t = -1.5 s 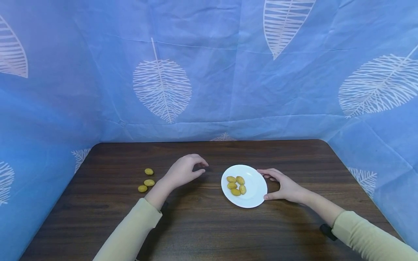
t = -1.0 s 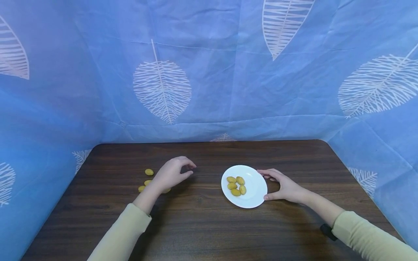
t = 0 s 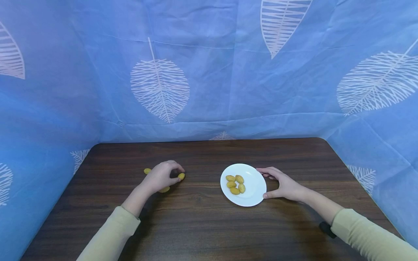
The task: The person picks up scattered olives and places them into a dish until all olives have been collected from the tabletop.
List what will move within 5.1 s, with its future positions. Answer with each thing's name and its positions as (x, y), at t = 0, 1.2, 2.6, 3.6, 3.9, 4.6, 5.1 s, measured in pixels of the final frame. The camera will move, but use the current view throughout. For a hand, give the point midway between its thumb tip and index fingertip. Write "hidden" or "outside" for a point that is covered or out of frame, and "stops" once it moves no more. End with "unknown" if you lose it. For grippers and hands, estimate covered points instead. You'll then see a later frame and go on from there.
yellow-green olive: (182, 176) (192, 172) (225, 169) (233, 171) stops
left hand: (187, 177) (198, 173) (231, 169) (239, 172) (239, 172) (235, 169) (226, 171)

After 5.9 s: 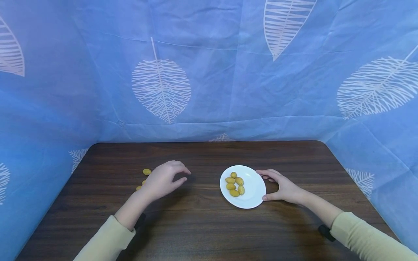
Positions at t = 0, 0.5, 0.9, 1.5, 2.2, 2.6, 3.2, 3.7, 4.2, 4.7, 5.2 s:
yellow-green olive: (163, 190) (163, 190) (163, 190) (164, 189) (165, 189) (174, 185) (192, 181) (209, 180) (226, 181) (241, 184) (249, 191)
left hand: (193, 177) (176, 181) (170, 186) (169, 189) (171, 189) (180, 185) (199, 182) (216, 180) (233, 182) (248, 186) (256, 191)

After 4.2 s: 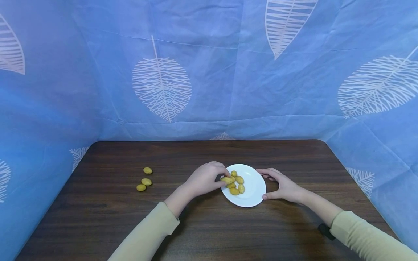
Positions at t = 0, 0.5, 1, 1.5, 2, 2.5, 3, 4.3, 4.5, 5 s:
yellow-green olive: (227, 180) (241, 183) (250, 189) (249, 192) (249, 193) stops
left hand: (233, 181) (249, 185) (256, 190) (256, 193) (253, 189) (240, 182) (219, 175) (170, 164) (165, 164) (157, 168)

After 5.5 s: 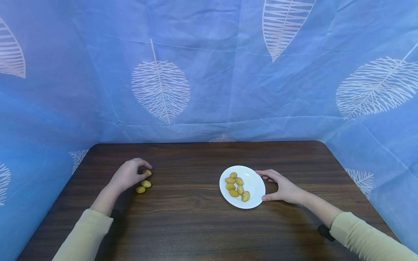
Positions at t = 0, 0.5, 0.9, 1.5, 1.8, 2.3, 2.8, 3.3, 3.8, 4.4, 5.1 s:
yellow-green olive: (148, 173) (147, 173) (151, 170) (165, 169) (172, 168) (184, 167) (195, 169) (208, 172) (224, 174) (242, 180) (246, 184)
left hand: (155, 173) (155, 174) (159, 171) (171, 171) (179, 170) (192, 169) (203, 170) (217, 173) (233, 177) (249, 183) (254, 187)

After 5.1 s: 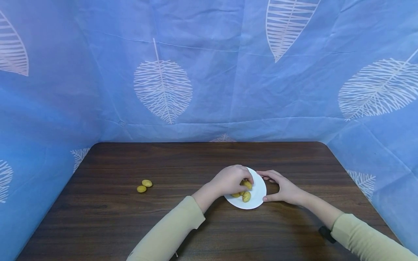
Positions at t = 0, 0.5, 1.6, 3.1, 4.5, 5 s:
left hand: (255, 187) (256, 189) (249, 184) (201, 173) (154, 178) (153, 181)

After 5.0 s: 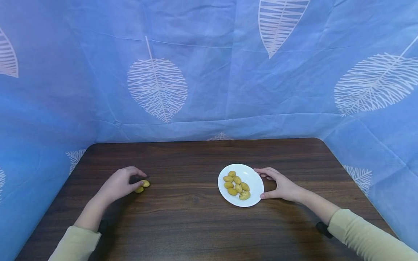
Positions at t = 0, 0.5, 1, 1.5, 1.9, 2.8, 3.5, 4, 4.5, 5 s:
yellow-green olive: (145, 183) (146, 184) (147, 183) (154, 177) (167, 173) (202, 170) (228, 171) (239, 174) (243, 176) (244, 178)
left hand: (150, 181) (151, 183) (152, 183) (160, 177) (173, 173) (209, 170) (235, 173) (247, 175) (251, 177) (250, 179)

